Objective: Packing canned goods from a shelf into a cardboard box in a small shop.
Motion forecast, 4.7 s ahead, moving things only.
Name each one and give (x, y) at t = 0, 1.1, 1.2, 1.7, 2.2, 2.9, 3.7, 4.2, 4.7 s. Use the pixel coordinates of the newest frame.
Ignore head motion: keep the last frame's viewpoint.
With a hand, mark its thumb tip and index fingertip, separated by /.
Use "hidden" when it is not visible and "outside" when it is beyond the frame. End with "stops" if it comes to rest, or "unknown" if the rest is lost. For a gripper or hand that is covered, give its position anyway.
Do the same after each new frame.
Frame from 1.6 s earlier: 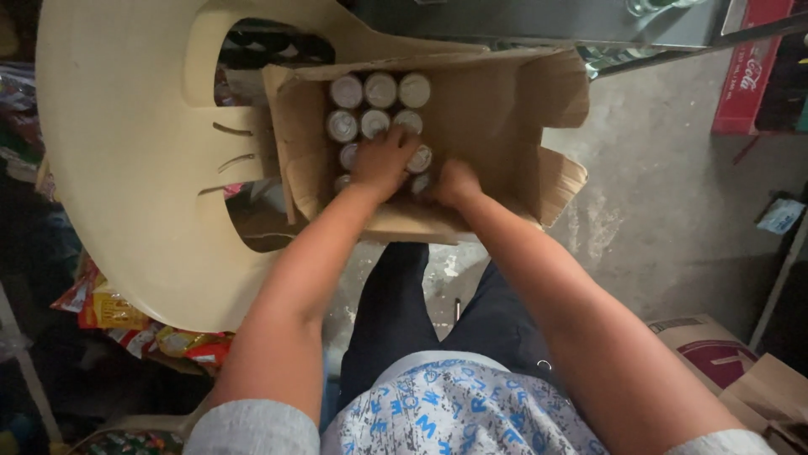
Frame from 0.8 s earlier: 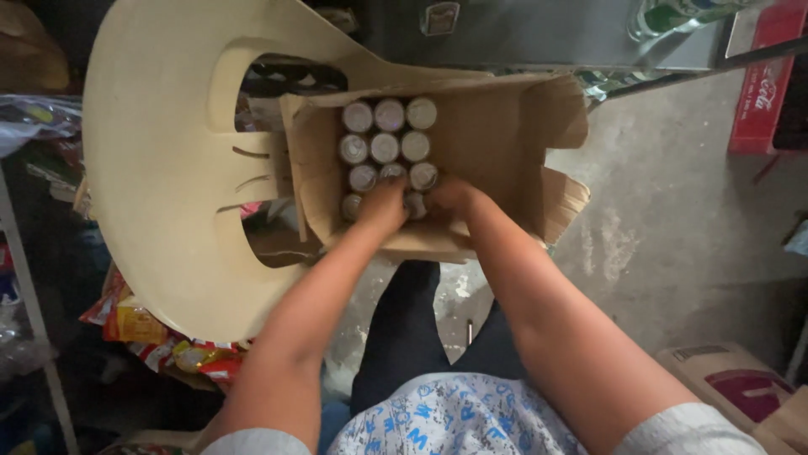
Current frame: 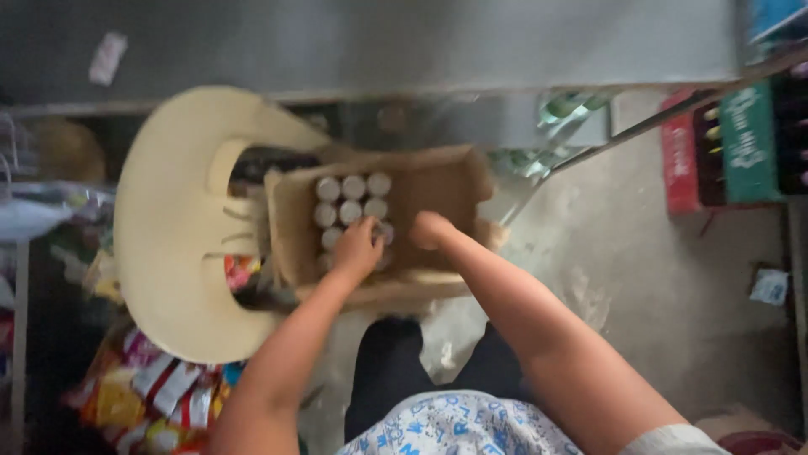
yellow-label can: hidden hidden hidden hidden outside outside (439, 138) (398, 166) (406, 167)
yellow-label can: hidden hidden hidden hidden hidden hidden (538, 133) (424, 207) (412, 200)
left hand: (381, 237)/(375, 220) outside outside outside outside outside (442, 152)/(401, 144) (398, 181)/(403, 141) (397, 175)/(408, 150)
right hand: (419, 238)/(424, 240) outside outside unknown

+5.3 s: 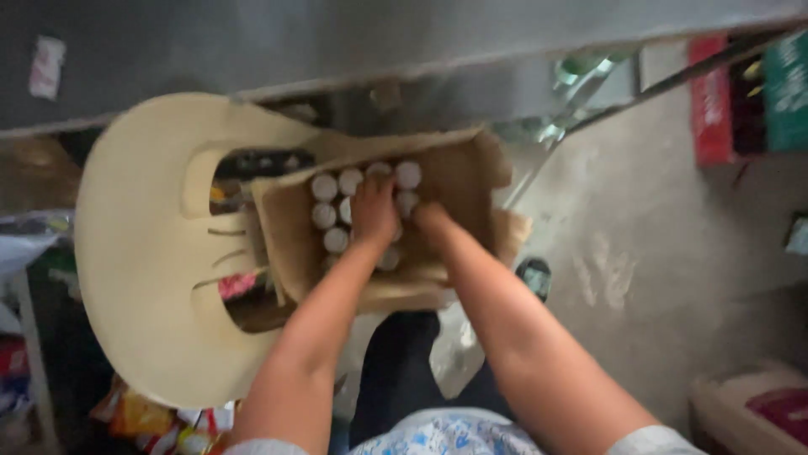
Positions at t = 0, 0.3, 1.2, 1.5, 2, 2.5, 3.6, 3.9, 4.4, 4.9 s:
yellow-label can: hidden hidden hidden hidden hidden hidden hidden hidden outside (447, 197)
yellow Wow Ulam can: hidden hidden hidden hidden hidden hidden hidden hidden (695, 156) (401, 254)
left hand: (387, 201)/(391, 176) (412, 200)/(415, 176) unknown
right hand: (412, 214)/(414, 215) (422, 186)/(420, 180) unknown

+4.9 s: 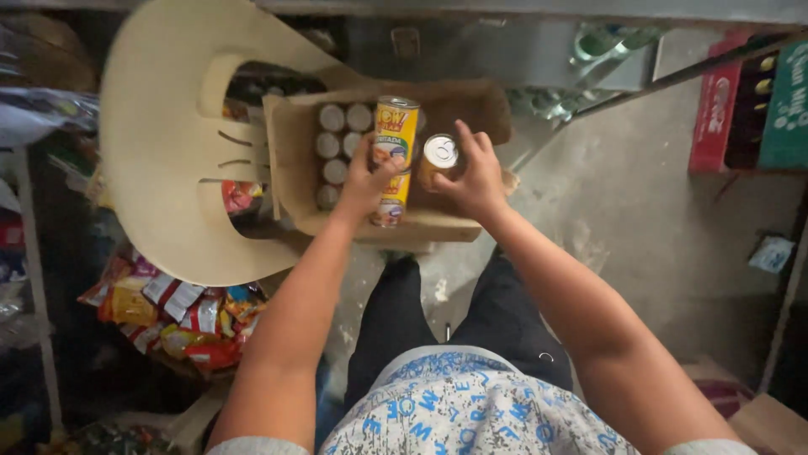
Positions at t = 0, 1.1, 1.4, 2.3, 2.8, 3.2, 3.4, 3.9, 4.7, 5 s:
yellow-label can: (438, 161) (412, 156) stops
yellow Wow Ulam can: (395, 133) (400, 137) (430, 153) (418, 187) (410, 179) stops
yellow Wow Ulam can: (389, 200) (368, 193) (384, 186) (377, 172) (379, 174) (425, 141) (436, 138) (428, 129) hidden hidden
left hand: (398, 160)/(389, 138) (402, 174)/(395, 131) (415, 173)/(408, 145) (394, 163)/(373, 145) (395, 163)/(373, 149) (438, 150)/(425, 120) (440, 151)/(444, 121) (426, 134)/(434, 123) outside unknown
right hand: (439, 174)/(461, 117) (447, 153)/(441, 135) (444, 172)/(444, 145) (426, 205)/(433, 209) (422, 198)/(427, 197) (446, 154)/(439, 158) (457, 142)/(448, 139) (444, 121)/(433, 114) outside outside

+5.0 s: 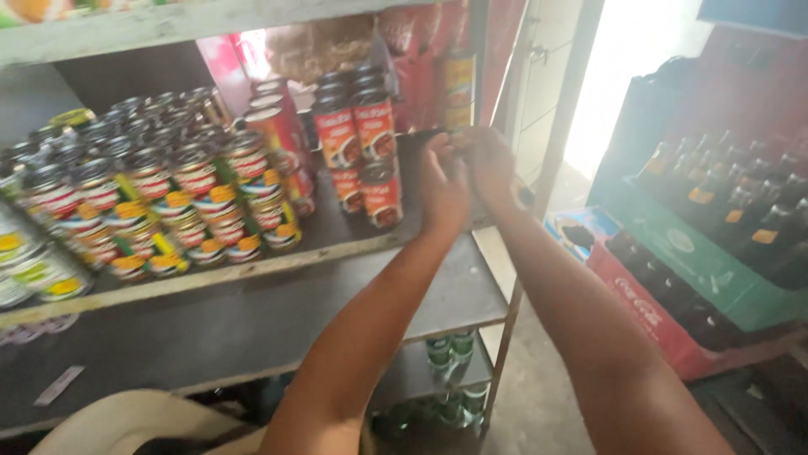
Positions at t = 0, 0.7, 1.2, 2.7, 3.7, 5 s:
yellow-label can: (460, 118) (469, 109) (459, 125) (323, 379) (340, 433) (324, 433)
yellow-label can: (460, 76) (460, 76) (460, 76) (410, 332) outside outside
left hand: (458, 159)/(443, 136) (483, 95)/(467, 84) (471, 117)/(464, 118) (331, 377)/(308, 352) (340, 446)/(337, 418) outside/(318, 438)
right hand: (468, 147)/(459, 139) (467, 156)/(484, 109) (468, 155)/(487, 106) (368, 350)/(374, 306) outside/(374, 442) (344, 448)/(355, 423)

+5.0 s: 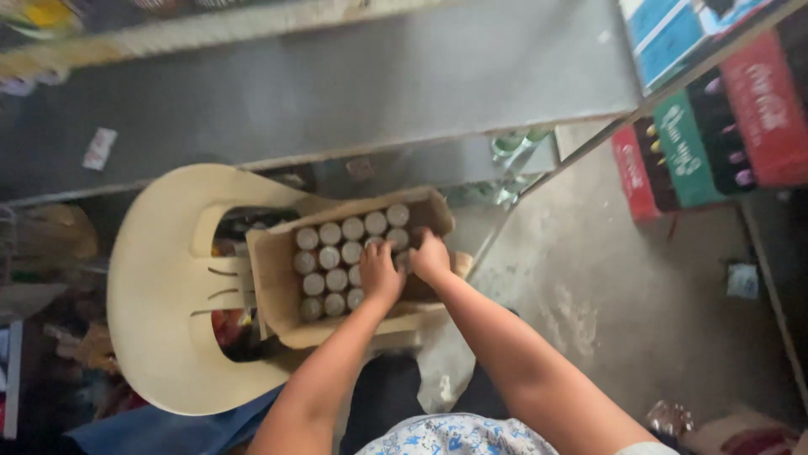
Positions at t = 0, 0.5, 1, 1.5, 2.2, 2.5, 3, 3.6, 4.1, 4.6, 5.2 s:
yellow-label can: (404, 260) hidden hidden hidden hidden hidden hidden hidden hidden hidden (422, 261)
red Uni Pak squid can: outside outside outside outside outside outside outside outside (459, 87) (415, 254) (420, 292)
red Uni Pak squid can: outside outside outside outside outside outside outside outside (612, 2) (479, 236) (445, 285)
left hand: (403, 259)/(392, 242) (449, 195)/(440, 166) outside outside outside outside outside outside (504, 120)/(451, 65) (430, 260)/(409, 237) (425, 292)/(421, 271)
right hand: (413, 251)/(422, 230) (470, 135)/(474, 116) outside outside outside outside outside outside (610, 0)/outside (472, 251)/(485, 204) (447, 305)/(447, 266)

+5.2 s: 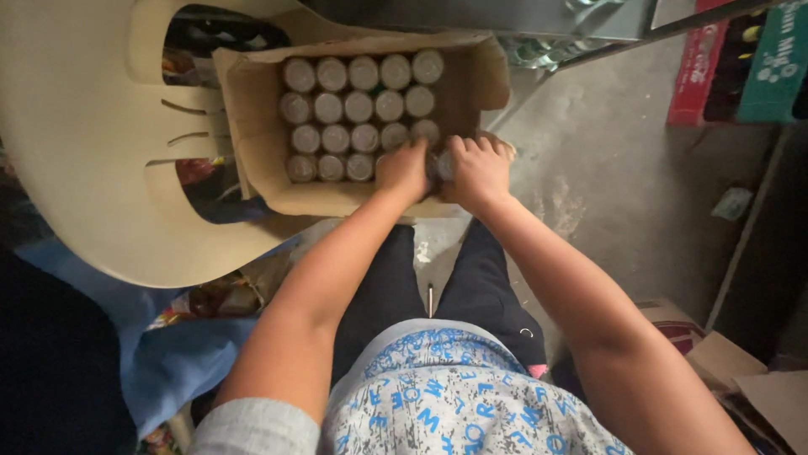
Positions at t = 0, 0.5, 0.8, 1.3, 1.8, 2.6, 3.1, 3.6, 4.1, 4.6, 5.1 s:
red Uni Pak squid can: (417, 169) (423, 164) (421, 162) hidden hidden hidden hidden (487, 193) stops
red Uni Pak squid can: (446, 167) (451, 163) (456, 170) (468, 186) stops
red Uni Pak squid can: hidden hidden hidden hidden hidden hidden hidden outside (456, 101) (471, 113) (455, 126)
red Uni Pak squid can: hidden hidden hidden hidden hidden hidden hidden hidden (514, 151) (491, 157) (472, 159)
left hand: (422, 171)/(422, 145) (410, 154)/(412, 156) (408, 164)/(410, 155) (506, 87)/(514, 56) unknown
right hand: (442, 190)/(454, 144) (445, 158)/(444, 152) (448, 163)/(452, 162) (512, 71)/(506, 49) unknown

